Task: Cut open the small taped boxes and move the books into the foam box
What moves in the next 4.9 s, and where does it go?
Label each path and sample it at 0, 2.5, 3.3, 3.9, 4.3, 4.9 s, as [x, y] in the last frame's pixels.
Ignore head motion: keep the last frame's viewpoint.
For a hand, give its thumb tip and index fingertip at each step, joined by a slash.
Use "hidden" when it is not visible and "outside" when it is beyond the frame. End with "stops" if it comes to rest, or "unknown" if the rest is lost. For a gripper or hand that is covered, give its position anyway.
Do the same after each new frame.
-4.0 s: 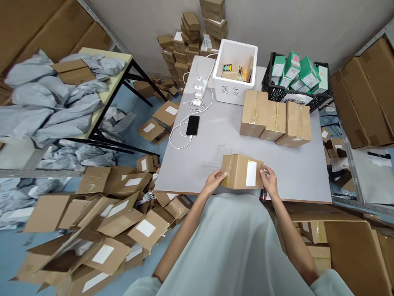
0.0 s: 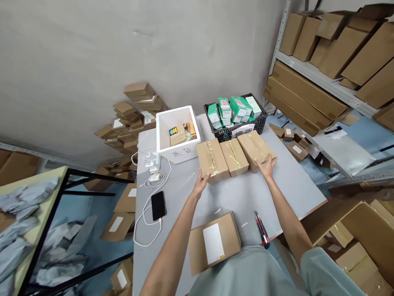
small taped cardboard box with white label: [214, 243] [224, 235] [228, 236] [225, 238] [221, 240] [224, 234]
red and black utility knife: [262, 229] [250, 216] [246, 216] [219, 238] [216, 241] [212, 249]
row of three taped cardboard boxes: [234, 156] [248, 143] stops
left hand: [210, 172]/[205, 167] [195, 242]/[199, 233] [224, 250]/[216, 230] [223, 252]/[214, 229] [222, 253]/[213, 229] [221, 250]/[213, 229]
right hand: [253, 159]/[269, 154] [248, 211]/[251, 213] [242, 221]/[245, 213] [227, 241]/[219, 235] [224, 241]/[215, 240] [216, 252]/[215, 247]

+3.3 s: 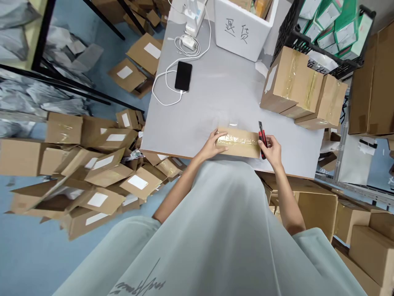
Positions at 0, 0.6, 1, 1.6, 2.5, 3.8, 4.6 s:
small taped cardboard box with white label: [238, 143] [235, 143] [231, 141] [235, 139] [237, 142] [240, 140] [247, 147]
red and black utility knife: [262, 141] [226, 139] [224, 138] [222, 140] [268, 145] [268, 139] [269, 145]
left hand: [229, 149]/[226, 134] [228, 149]/[225, 132] [228, 149]/[225, 131] [228, 147]/[225, 131] [228, 147]/[224, 131] [220, 149]/[215, 135] [234, 139]/[232, 134]
right hand: [258, 141]/[262, 139] [235, 145]/[229, 138] [237, 142]/[227, 137] [231, 142]/[227, 141] [277, 149]/[265, 145] [261, 143]/[265, 140] [263, 151]/[267, 141]

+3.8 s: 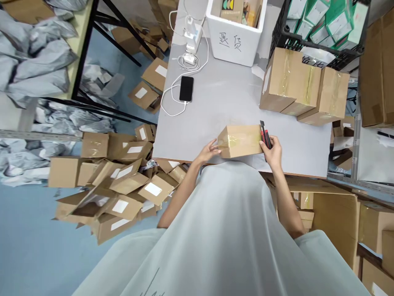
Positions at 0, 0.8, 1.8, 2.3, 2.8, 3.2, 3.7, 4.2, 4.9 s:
small taped cardboard box with white label: [240, 141] [245, 145] [248, 145] [247, 146] [248, 149] [248, 148] [249, 147] [248, 147] [250, 142]
red and black utility knife: [265, 136] [266, 141] [235, 151] [232, 151] [236, 161] [240, 169] [237, 161] [233, 158] [272, 158]
left hand: [222, 150]/[217, 138] [232, 139]/[231, 135] [233, 138]/[231, 135] [230, 140]/[233, 134] [229, 141]/[233, 134] [230, 139]/[232, 134] [230, 140]/[231, 135] [227, 140]/[230, 135] [259, 150]/[261, 143]
right hand: [260, 141]/[265, 138] [261, 149]/[265, 139] [238, 163]/[235, 148] [238, 164]/[236, 152] [241, 174]/[238, 162] [245, 182]/[238, 166] [243, 172]/[237, 159] [240, 173]/[235, 160] [272, 168]/[272, 154]

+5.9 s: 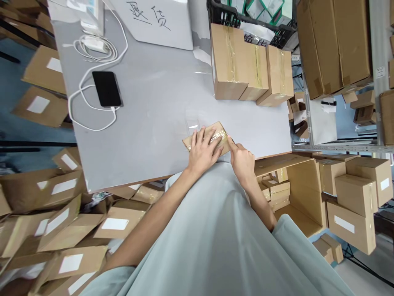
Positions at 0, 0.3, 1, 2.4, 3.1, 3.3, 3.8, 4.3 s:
small taped cardboard box with white label: [208, 140] [208, 139] [208, 140] [197, 146] [205, 151] [204, 150] [201, 149] [198, 148]
red and black utility knife: [233, 143] [232, 142] [233, 142] [227, 142] [207, 145] [197, 150] [195, 152] [185, 153]
left hand: [221, 147]/[222, 139] [222, 147]/[222, 139] [222, 146]/[223, 139] [164, 155]/[166, 142] [188, 157]/[184, 142] [188, 158]/[184, 142] stops
right hand: [234, 150]/[228, 134] [233, 150]/[228, 134] [237, 151]/[230, 139] [223, 147]/[225, 147] [207, 148]/[208, 144] [197, 153]/[199, 150] [193, 156]/[199, 151] [191, 154]/[193, 153]

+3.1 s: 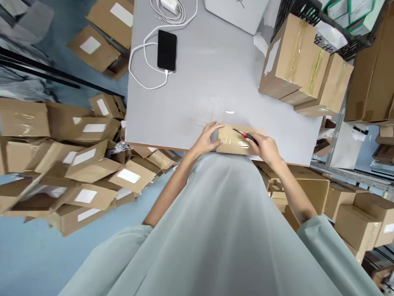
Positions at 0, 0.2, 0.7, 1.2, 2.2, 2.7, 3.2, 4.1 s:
small taped cardboard box with white label: [240, 140] [240, 139] [238, 137] [235, 135] [241, 139] [229, 138] [219, 137] [215, 128]
red and black utility knife: [246, 136] [236, 137] [233, 138] [226, 136] [274, 144] [274, 142] [247, 138] [207, 137]
left hand: [224, 141]/[223, 125] [225, 141]/[223, 125] [224, 142]/[224, 124] [222, 144]/[225, 127] [227, 143]/[223, 125] [212, 140]/[204, 122] [198, 137]/[197, 125] [196, 114]/[199, 109]
right hand: [248, 138]/[246, 135] [237, 140]/[237, 138] [232, 141]/[235, 138] [234, 140]/[232, 138] [280, 147]/[276, 146] [269, 144]/[269, 148] [238, 140]/[242, 146] [204, 144]/[212, 130]

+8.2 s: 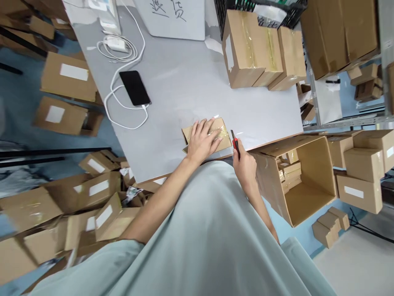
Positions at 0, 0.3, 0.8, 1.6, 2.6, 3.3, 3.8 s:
red and black utility knife: [235, 144] [230, 148] [227, 144] [229, 147] [233, 155] [243, 139] hidden
left hand: [221, 138]/[222, 132] [220, 142]/[220, 136] [219, 142]/[219, 136] [221, 143]/[221, 138] [220, 142]/[220, 136] [195, 149]/[173, 135] [194, 148]/[181, 135]
right hand: [236, 152]/[238, 140] [231, 155]/[232, 143] [229, 152]/[230, 139] [234, 161]/[232, 145] [237, 163]/[238, 151] [244, 139]/[244, 139] unknown

